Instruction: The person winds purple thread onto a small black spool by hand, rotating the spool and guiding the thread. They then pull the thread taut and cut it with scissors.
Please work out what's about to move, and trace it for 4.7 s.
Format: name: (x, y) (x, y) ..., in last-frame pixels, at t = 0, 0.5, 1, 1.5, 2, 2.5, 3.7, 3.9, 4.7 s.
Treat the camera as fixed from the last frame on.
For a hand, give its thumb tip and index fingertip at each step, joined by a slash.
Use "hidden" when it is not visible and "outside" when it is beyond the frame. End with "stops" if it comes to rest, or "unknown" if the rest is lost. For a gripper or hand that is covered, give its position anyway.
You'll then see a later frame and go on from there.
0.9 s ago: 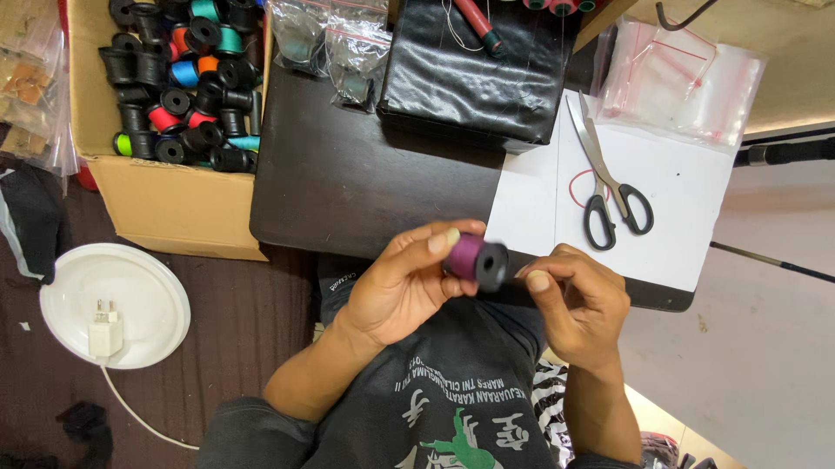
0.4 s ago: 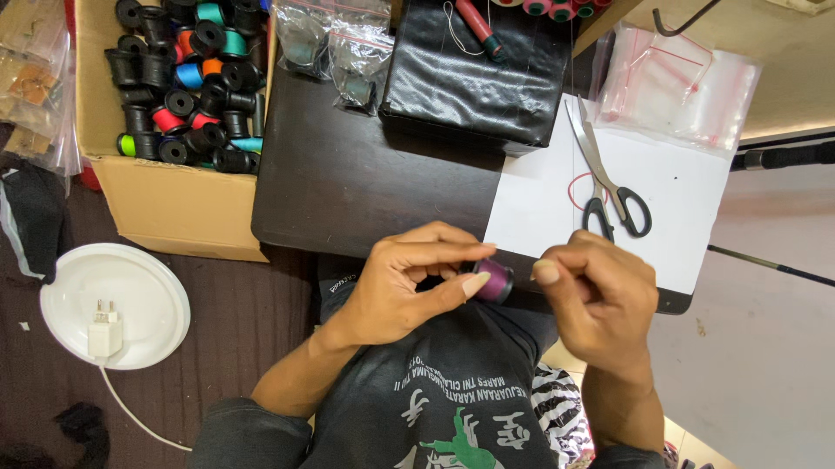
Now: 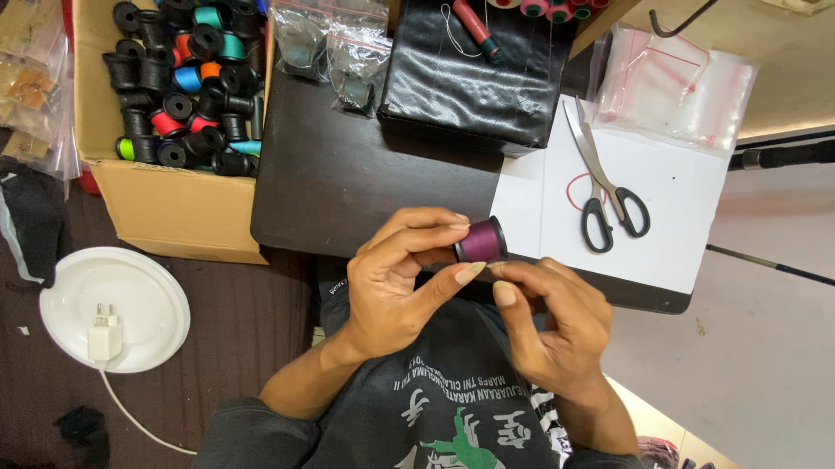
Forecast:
black spool of purple thread: (480, 242) (486, 252) (488, 247) (462, 258) (454, 246) (416, 223) (332, 236) (304, 249) (322, 237)
black-handled scissors: (601, 182) (601, 182) (601, 182) (601, 182) (601, 182) (602, 183) (602, 204) (532, 224) (426, 287)
left hand: (471, 270)/(462, 235) (460, 260)/(465, 233) (466, 253)/(475, 231) (466, 280)/(457, 243) (458, 255)/(460, 227) (423, 230)/(414, 201) (329, 238)/(325, 219) (300, 247)/(297, 234) (322, 239)/(312, 218)
right hand: (503, 287)/(501, 272) (515, 270)/(518, 256) (506, 252)/(496, 225) (471, 269)/(469, 246) (514, 254)/(480, 233) (591, 222)/(600, 202) (563, 251)/(597, 205) (510, 274)/(523, 225) (444, 317)/(422, 297)

